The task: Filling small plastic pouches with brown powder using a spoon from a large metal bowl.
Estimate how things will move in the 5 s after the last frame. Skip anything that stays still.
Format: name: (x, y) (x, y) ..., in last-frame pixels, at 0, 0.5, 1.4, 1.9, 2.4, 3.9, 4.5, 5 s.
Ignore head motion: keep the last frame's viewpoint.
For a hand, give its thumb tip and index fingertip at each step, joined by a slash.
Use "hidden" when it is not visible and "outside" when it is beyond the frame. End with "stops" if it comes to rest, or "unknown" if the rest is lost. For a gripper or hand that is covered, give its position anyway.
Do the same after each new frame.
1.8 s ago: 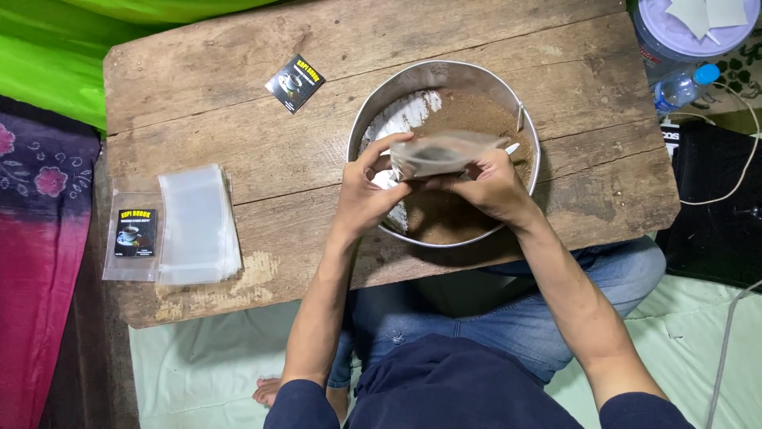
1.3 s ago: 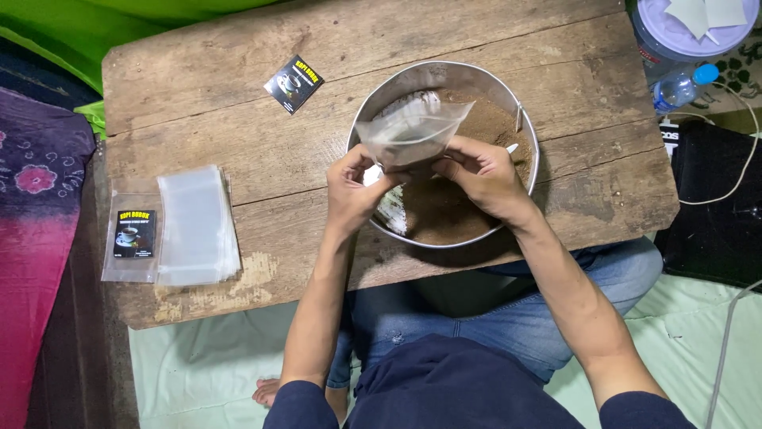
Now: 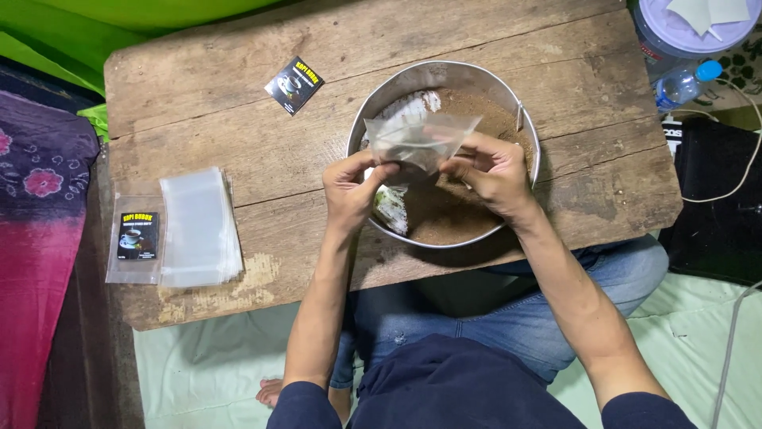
clear plastic pouch with black label: (419, 144) (426, 132) (381, 84) (402, 121) (396, 113) (384, 125) (421, 140) (426, 139)
small white plastic spoon: (504, 149) (504, 149) (480, 164) (486, 167) (495, 161) (498, 167) (507, 157) (525, 148)
left hand: (397, 165)/(396, 159) (409, 164)/(385, 121) (437, 118)/(371, 53) (446, 137)/(403, 90) (439, 175)/(397, 84) (429, 134)/(386, 82) (452, 150)/(430, 101) (455, 151)/(430, 100)
right hand: (434, 165)/(438, 143) (450, 153)/(453, 144) (497, 158)/(501, 128) (497, 152)/(496, 135) (512, 158)/(503, 147) (531, 156)/(522, 154) (535, 147)/(529, 141) (559, 134)/(564, 124)

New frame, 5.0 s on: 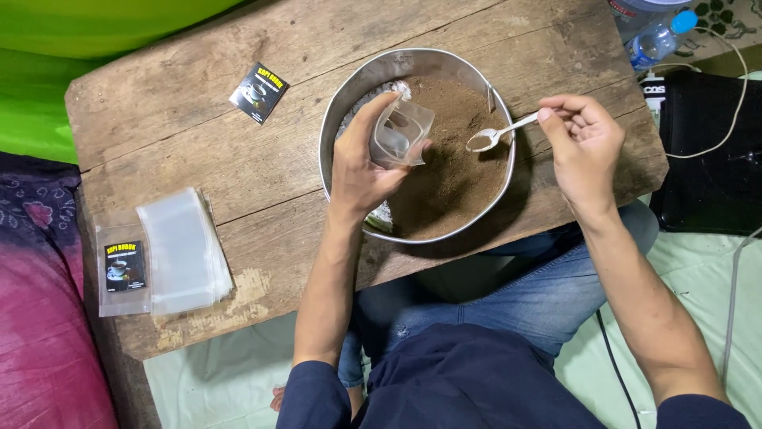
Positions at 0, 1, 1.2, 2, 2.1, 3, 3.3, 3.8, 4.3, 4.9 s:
clear plastic pouch with black label: (400, 133) (395, 132) (367, 126) (348, 133) (352, 130) (360, 133) (358, 131) (358, 133) (362, 133) (369, 132)
small white plastic spoon: (506, 129) (494, 91) (482, 126) (473, 166) (463, 172) (473, 140) (466, 152) (484, 143) (494, 134) (498, 128)
left hand: (431, 142)/(398, 92) (427, 148)/(392, 93) (408, 136)/(372, 94) (381, 166)/(353, 85) (388, 168)/(357, 85) (401, 171)/(363, 89) (402, 173)/(362, 88) (405, 174)/(363, 89) (408, 175)/(369, 89) (413, 175)/(372, 91)
right hand: (540, 110)/(544, 98) (546, 77)/(554, 65) (508, 113)/(503, 107) (504, 152)/(500, 147) (489, 155)/(481, 151) (501, 119)/(497, 116) (492, 134)/(490, 129) (507, 130)/(507, 124) (525, 122)/(529, 106) (534, 114)/(537, 95)

